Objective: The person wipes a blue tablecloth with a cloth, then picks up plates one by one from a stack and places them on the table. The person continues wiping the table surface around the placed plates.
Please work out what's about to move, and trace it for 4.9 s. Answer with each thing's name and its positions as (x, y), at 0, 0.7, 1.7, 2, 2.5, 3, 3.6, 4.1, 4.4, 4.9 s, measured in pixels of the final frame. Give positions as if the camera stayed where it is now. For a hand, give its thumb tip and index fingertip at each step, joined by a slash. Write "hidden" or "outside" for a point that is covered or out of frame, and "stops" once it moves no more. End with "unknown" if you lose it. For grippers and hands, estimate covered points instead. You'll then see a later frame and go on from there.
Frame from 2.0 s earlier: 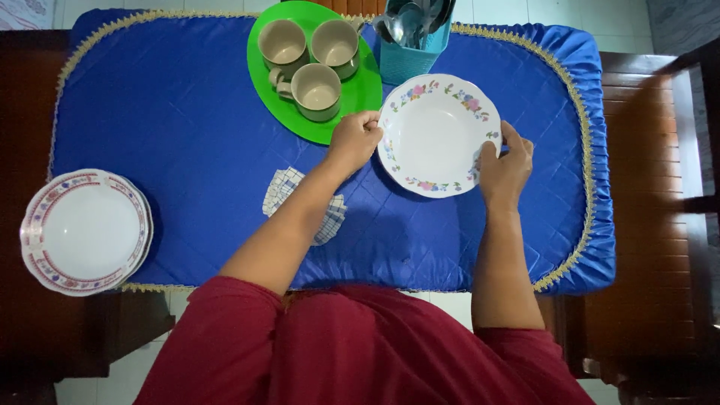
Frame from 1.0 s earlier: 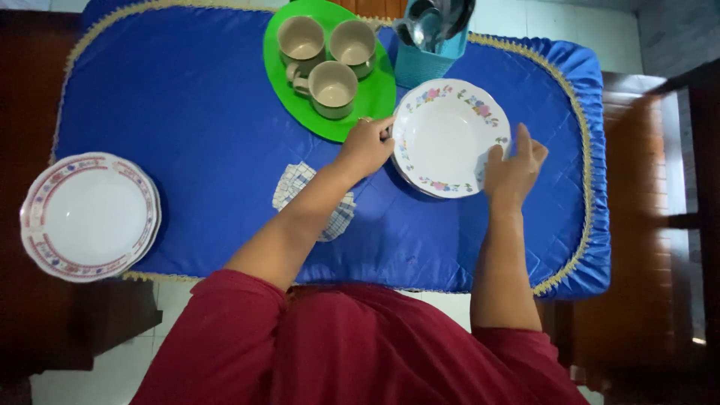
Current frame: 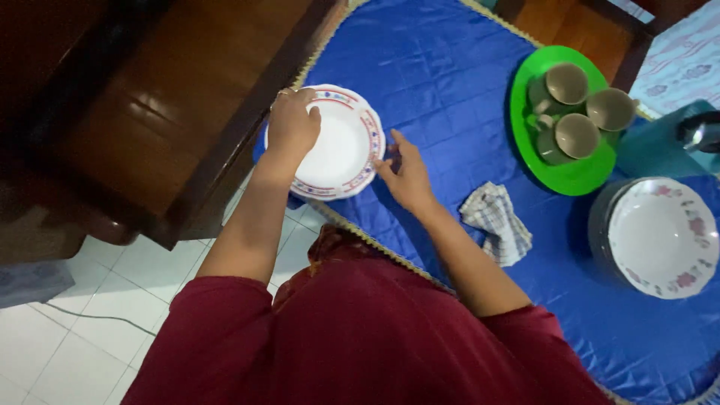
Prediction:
white plate with red patterned rim: (327, 142) (328, 144) (588, 208) (677, 248) (688, 245) (678, 241) (667, 238) stops
left hand: (315, 108)/(315, 94) (284, 114)/(277, 112) (526, 148)/(521, 141) (605, 194)/(602, 182) (620, 202)/(609, 193) (619, 203)/(604, 196) (616, 200)/(603, 188) (610, 204)/(604, 187) (568, 177)/(566, 161) (373, 99)/(370, 85)
right hand: (379, 162)/(395, 132) (378, 158)/(390, 135) (635, 248)/(662, 224) outside outside outside outside (711, 271)/outside outside (420, 164)/(423, 147)

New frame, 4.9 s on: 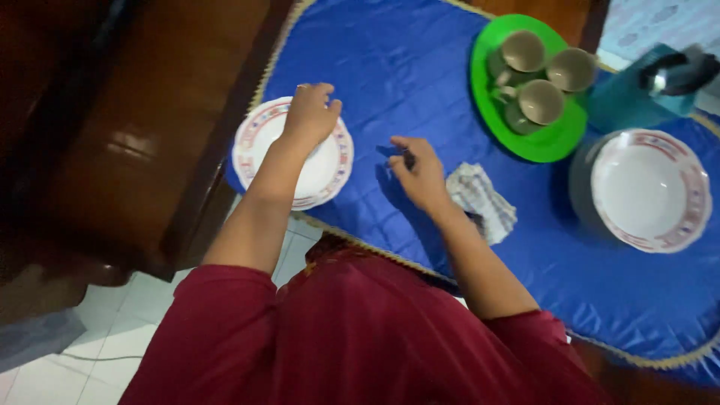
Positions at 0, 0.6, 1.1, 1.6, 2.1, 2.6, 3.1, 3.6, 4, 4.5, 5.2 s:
white plate with red patterned rim: (294, 153) (296, 155) (352, 152) (556, 170) (679, 195) (667, 191) (658, 193) (652, 191) (647, 191) (650, 196) (650, 196)
white checkered cloth: (483, 202) (483, 202) (483, 202) (483, 202) (483, 202) (483, 202) (483, 202) (483, 202) (483, 202) (483, 202) (521, 188)
left hand: (337, 100)/(333, 88) (263, 139)/(257, 130) (313, 118)/(309, 119) (501, 132)/(498, 124) (616, 164)/(616, 143) (601, 167)/(591, 154) (597, 172)/(589, 162) (600, 170)/(590, 155) (592, 170)/(590, 151) (485, 150)/(494, 131) (407, 144)/(406, 115)
right hand: (393, 158)/(392, 140) (336, 163)/(343, 151) (403, 161)/(407, 148) (619, 193)/(631, 174) outside outside (712, 219)/outside (708, 216)/outside (701, 216)/outside (561, 200)/(557, 192) (504, 201)/(529, 179)

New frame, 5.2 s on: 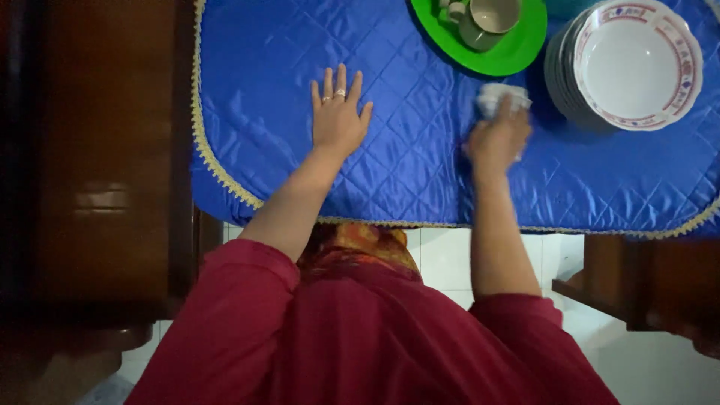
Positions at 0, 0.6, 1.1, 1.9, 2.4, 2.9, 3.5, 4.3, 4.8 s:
white checkered cloth: (502, 107) (516, 117) (520, 141) (505, 107) (501, 108) (403, 86) (342, 64) outside outside
left hand: (371, 103)/(359, 72) (369, 100)/(358, 71) (370, 97)/(359, 68) (370, 99)/(357, 71) (304, 75)/(289, 44) (287, 58)/(269, 25) (280, 51)/(263, 20) stops
right hand: (489, 126)/(507, 94) (511, 128)/(529, 99) (525, 157)/(538, 131) (484, 128)/(506, 94) (491, 118)/(513, 92) (403, 99)/(407, 76) (351, 79)/(340, 47) (372, 6)/outside outside

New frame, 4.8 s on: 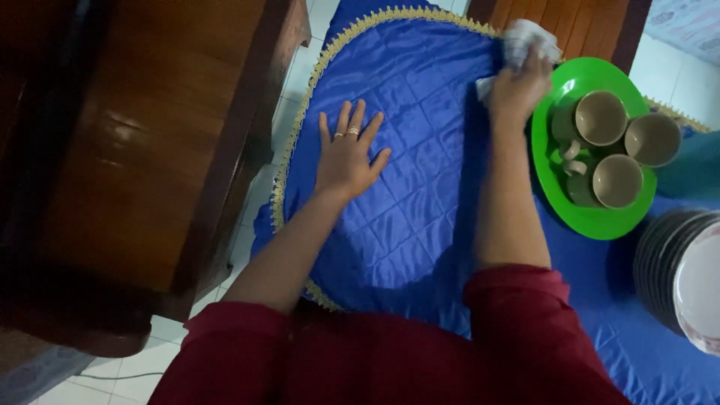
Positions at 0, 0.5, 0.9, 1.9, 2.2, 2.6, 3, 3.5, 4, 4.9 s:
white checkered cloth: (526, 49) (381, 60) (391, 4) (450, 39) (295, 92) (396, 114) (362, 167) (283, 206) (305, 215) (449, 274)
left hand: (388, 150)/(380, 113) (386, 149)/(378, 114) (384, 146)/(377, 110) (328, 127)/(308, 97) (240, 80)/(269, 88) (246, 99)/(282, 100) (272, 126)/(289, 119) (295, 155)/(297, 129) (304, 158)/(298, 121) (355, 178)/(351, 141)
right hand: (513, 74)/(539, 36) (396, 75)/(389, 46) (388, 36)/outside (449, 60)/(459, 28) (311, 117)/(297, 83) (393, 140)/(396, 107) (367, 181)/(374, 158) (294, 236)/(281, 202) (312, 248)/(306, 215) (443, 294)/(462, 271)

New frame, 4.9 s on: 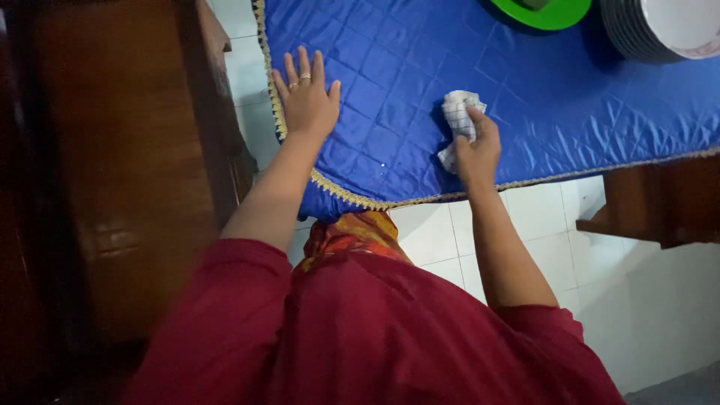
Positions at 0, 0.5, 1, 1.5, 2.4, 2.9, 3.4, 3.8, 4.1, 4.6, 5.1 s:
white checkered cloth: (460, 120) (479, 135) (460, 163) (497, 151) (611, 111) (531, 93) (469, 83) (658, 82) (613, 92) (718, 115) (678, 104)
left hand: (338, 81)/(317, 51) (395, 83)/(373, 51) (402, 79)/(377, 48) (398, 78)/(379, 50) (396, 79)/(376, 50) (393, 81)/(374, 50) (398, 80)/(385, 51) (536, 103)/(537, 64) (540, 94)/(534, 64) (563, 86)/(550, 54) (565, 85)/(552, 54)
right hand: (464, 139)/(470, 110) (488, 155)/(496, 130) (473, 180)/(465, 160) (500, 180)/(498, 150) (597, 123)/(625, 104) (536, 111)/(549, 87) (479, 103)/(462, 88) (647, 105)/(650, 79) (610, 119)/(614, 98) (701, 140)/(718, 113) (673, 131)/(678, 105)

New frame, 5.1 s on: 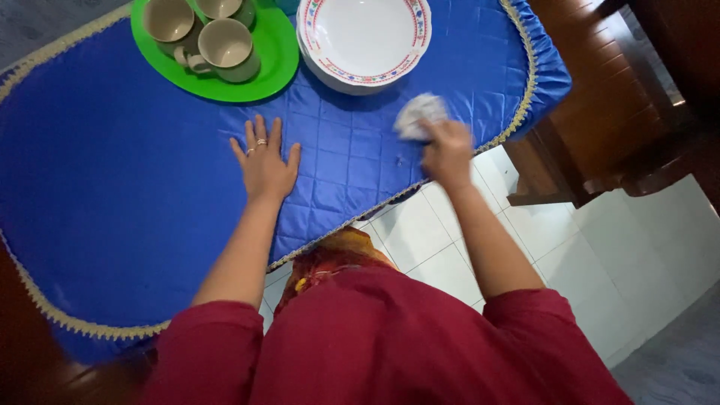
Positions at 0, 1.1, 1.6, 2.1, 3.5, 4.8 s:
white checkered cloth: (422, 119) (332, 163) (375, 127) (469, 81) (466, 58) (508, 16)
left hand: (298, 146)/(277, 121) (295, 148)/(275, 123) (324, 138)/(303, 112) (341, 127)/(322, 107) (340, 126)/(319, 109) (426, 101)/(411, 79)
right hand: (435, 144)/(420, 122) (349, 186)/(329, 168) (393, 146)/(373, 125) (482, 106)/(472, 82) (481, 77)/(467, 56) (523, 37)/(513, 14)

